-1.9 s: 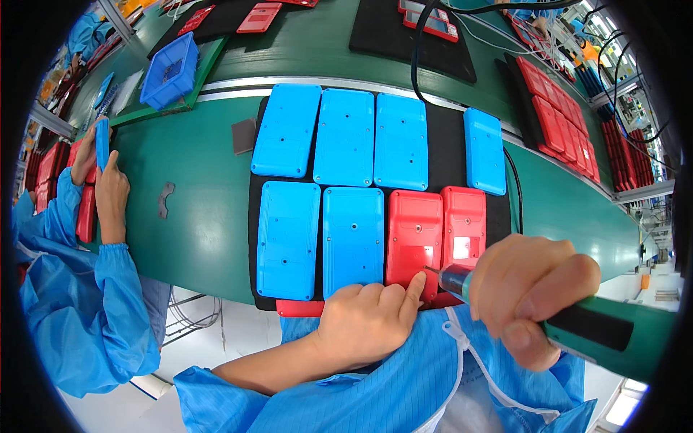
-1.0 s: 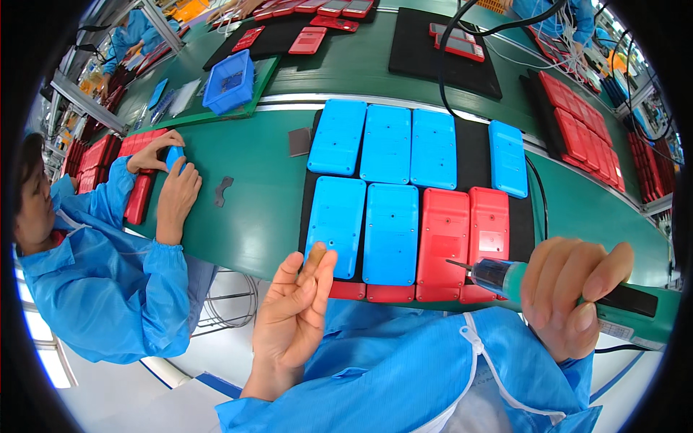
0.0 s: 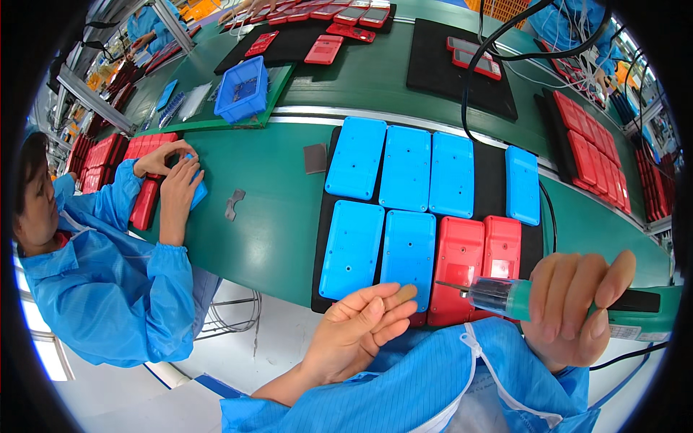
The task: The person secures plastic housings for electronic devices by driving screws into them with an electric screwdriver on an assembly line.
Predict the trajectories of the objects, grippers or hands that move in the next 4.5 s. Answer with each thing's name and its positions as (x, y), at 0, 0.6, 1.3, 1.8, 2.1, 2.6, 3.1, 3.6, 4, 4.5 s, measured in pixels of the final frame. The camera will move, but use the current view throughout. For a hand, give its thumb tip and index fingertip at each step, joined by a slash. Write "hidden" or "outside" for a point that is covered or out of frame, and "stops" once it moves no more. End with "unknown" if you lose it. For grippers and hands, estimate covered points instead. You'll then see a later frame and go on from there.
green electric screwdriver: (572, 305) (569, 315) (579, 310) (593, 307) (582, 317) (576, 329) (553, 302) (523, 310) (508, 311) (527, 305)
left hand: (377, 301)/(394, 285) (398, 298)/(408, 266) (411, 308)/(438, 299) (410, 294)/(424, 295) (398, 279)/(416, 303) (403, 286)/(425, 306) (398, 319)/(408, 302) (396, 321)/(410, 300) (393, 314)/(404, 298) (395, 323)/(401, 321)
right hand: (601, 322)/(609, 284) (616, 338)/(615, 308) (617, 326)/(617, 301) (636, 318)/(639, 294) (624, 348)/(625, 316) (602, 371)/(613, 333) (544, 337)/(564, 296) (484, 339)/(508, 306) (450, 337)/(481, 308) (427, 307)/(455, 301)

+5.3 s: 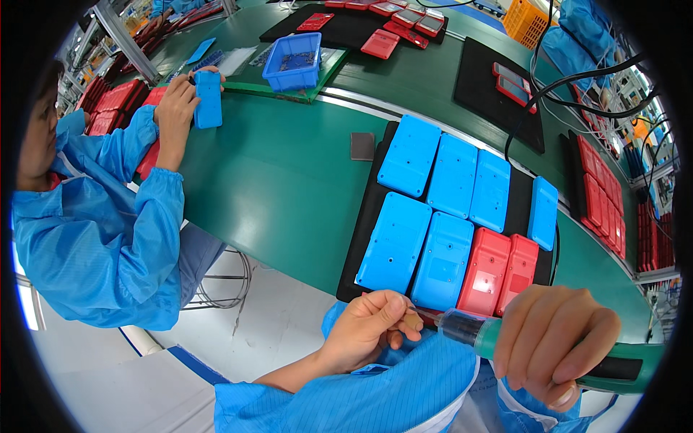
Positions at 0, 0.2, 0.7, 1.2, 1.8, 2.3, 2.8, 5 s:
green electric screwdriver: (550, 351) (551, 354) (551, 341) (540, 348) (555, 306) (565, 249) (569, 259) (616, 270)
left hand: (395, 296)/(409, 313) (398, 299)/(412, 317) (397, 302)/(409, 311) (405, 314)/(419, 327) (405, 306)/(356, 243) (401, 314)/(383, 267) (373, 303)/(365, 283) (386, 312)/(342, 262)
right hand: (551, 407)/(567, 370) (546, 412)/(563, 377) (548, 397)/(563, 367) (542, 402)/(556, 374) (557, 363)/(579, 331) (603, 266)/(606, 252) (614, 261)/(611, 256) (642, 274)/(635, 282)

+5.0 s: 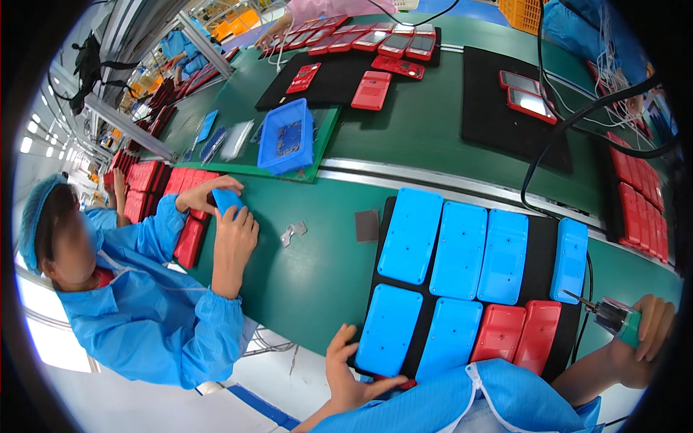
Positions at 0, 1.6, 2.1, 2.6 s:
left hand: (403, 378)/(355, 343) (405, 380)/(366, 330) (389, 373)/(367, 315) (313, 228)/(291, 200)

